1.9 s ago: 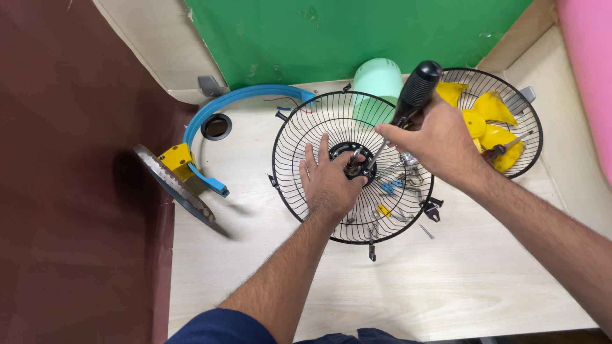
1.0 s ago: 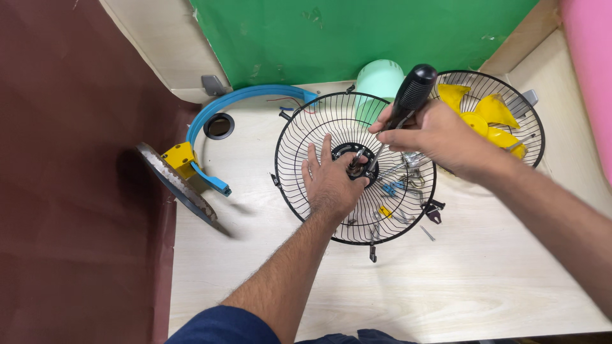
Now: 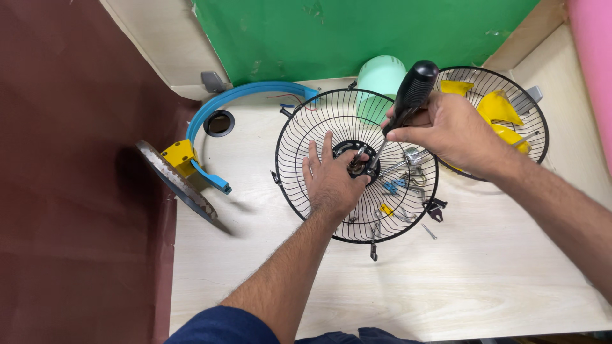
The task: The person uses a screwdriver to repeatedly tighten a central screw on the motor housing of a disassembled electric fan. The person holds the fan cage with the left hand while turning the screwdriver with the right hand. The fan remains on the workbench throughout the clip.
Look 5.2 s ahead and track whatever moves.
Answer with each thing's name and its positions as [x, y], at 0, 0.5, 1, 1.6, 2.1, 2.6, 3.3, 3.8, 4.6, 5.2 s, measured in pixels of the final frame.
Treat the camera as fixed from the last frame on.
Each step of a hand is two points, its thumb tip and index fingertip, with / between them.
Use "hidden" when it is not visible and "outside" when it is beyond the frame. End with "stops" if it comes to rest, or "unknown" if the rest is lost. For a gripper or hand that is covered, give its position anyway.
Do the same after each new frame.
left hand: [367, 182]/[362, 163] [367, 182]/[362, 162] [369, 181]/[362, 162] [368, 182]/[363, 162] [370, 185]/[360, 151] stops
right hand: [393, 136]/[394, 120] [391, 139]/[383, 124] [375, 129]/[396, 120] [383, 132]/[403, 122] [394, 136]/[383, 120] [377, 138]/[394, 127] [376, 139]/[398, 132] [391, 136]/[402, 120] [383, 144]/[408, 136] [389, 142]/[389, 126]

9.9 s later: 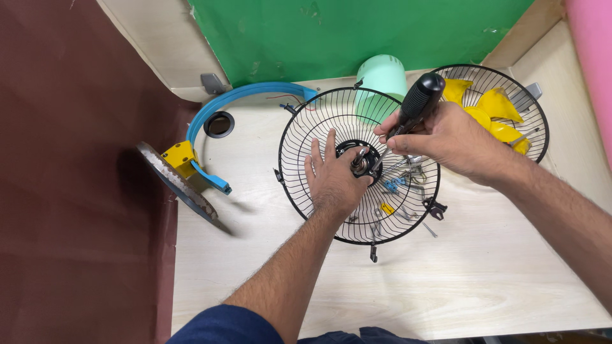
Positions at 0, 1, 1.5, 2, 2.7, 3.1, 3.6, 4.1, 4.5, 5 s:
black-handled screwdriver: [408, 115] [479, 116] [469, 168] [469, 174] [469, 144] [451, 157] [409, 162] [407, 165] [408, 172] [456, 105]
left hand: [370, 184]/[362, 152] [362, 183]/[328, 141] [364, 190]/[330, 138] [348, 196]/[347, 133] [351, 188]/[361, 141] [379, 176]/[351, 135] [378, 182]/[356, 135] [374, 182]/[358, 134] [376, 187]/[363, 138] [375, 185]/[362, 139]
right hand: [392, 146]/[389, 132] [455, 128]/[456, 122] [452, 170]/[449, 169] [448, 167]/[450, 178] [433, 146]/[453, 157] [420, 161]/[440, 171] [390, 175]/[403, 176] [382, 173]/[396, 173] [382, 179]/[394, 179] [427, 80]/[448, 103]

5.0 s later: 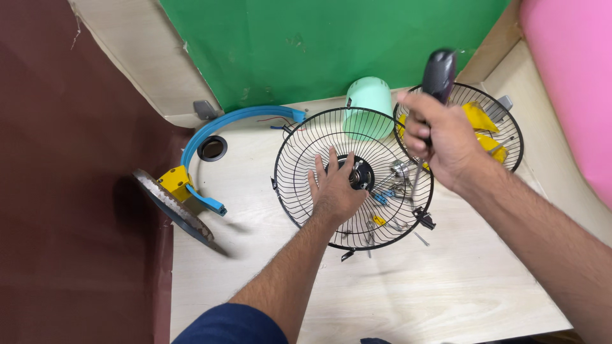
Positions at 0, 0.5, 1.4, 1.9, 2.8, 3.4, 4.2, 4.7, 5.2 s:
black-handled screwdriver: [429, 119] [407, 128] [379, 123] [400, 126] [388, 127] [394, 130] [396, 124] [393, 125] [390, 130]
left hand: [365, 196]/[349, 154] [365, 199]/[357, 154] [365, 199]/[361, 161] stops
right hand: [401, 98]/[422, 118] [386, 116]/[387, 139] [370, 150]/[373, 139] [386, 149]/[392, 140] [375, 155]/[387, 142] [379, 157]/[385, 144] [379, 152]/[395, 136] [380, 152]/[385, 136] [376, 157]/[378, 139]

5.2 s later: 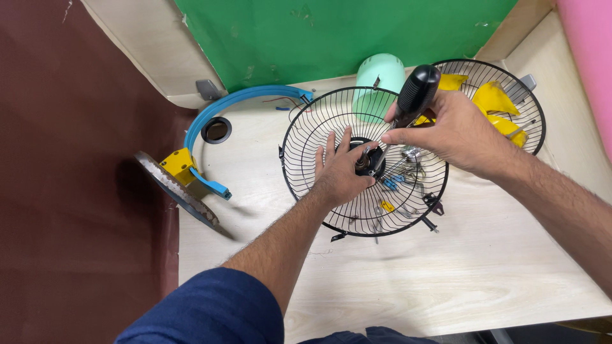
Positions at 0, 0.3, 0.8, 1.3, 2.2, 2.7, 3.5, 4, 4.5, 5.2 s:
black-handled screwdriver: [405, 112] [414, 114] [402, 113] [452, 97] [387, 168] [392, 166] [459, 131] [464, 232] [451, 226] [451, 226]
left hand: [373, 186]/[375, 145] [374, 185]/[376, 146] [373, 185]/[376, 146] [374, 185]/[376, 147] [373, 185]/[360, 137] [371, 185]/[361, 138] [372, 186]/[362, 138] [371, 187]/[367, 143] stops
right hand: [389, 141]/[392, 121] [399, 138]/[391, 116] [396, 141]/[392, 116] [425, 98]/[425, 92] [374, 177]/[386, 175] [378, 177]/[391, 175] [429, 131]/[451, 144] [449, 218]/[456, 220] [457, 188]/[469, 190] [370, 177]/[382, 181]

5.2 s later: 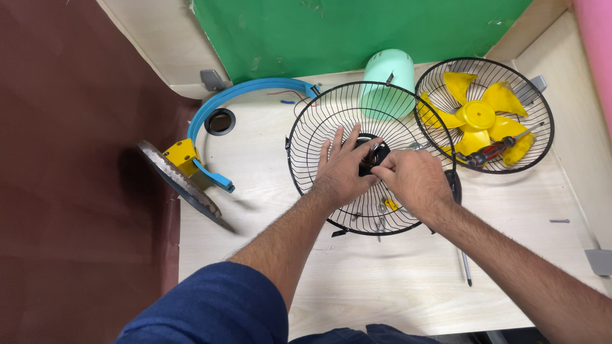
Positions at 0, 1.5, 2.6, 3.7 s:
left hand: [381, 181]/[379, 142] [379, 182]/[378, 142] [378, 182]/[365, 129] [379, 179]/[364, 129]

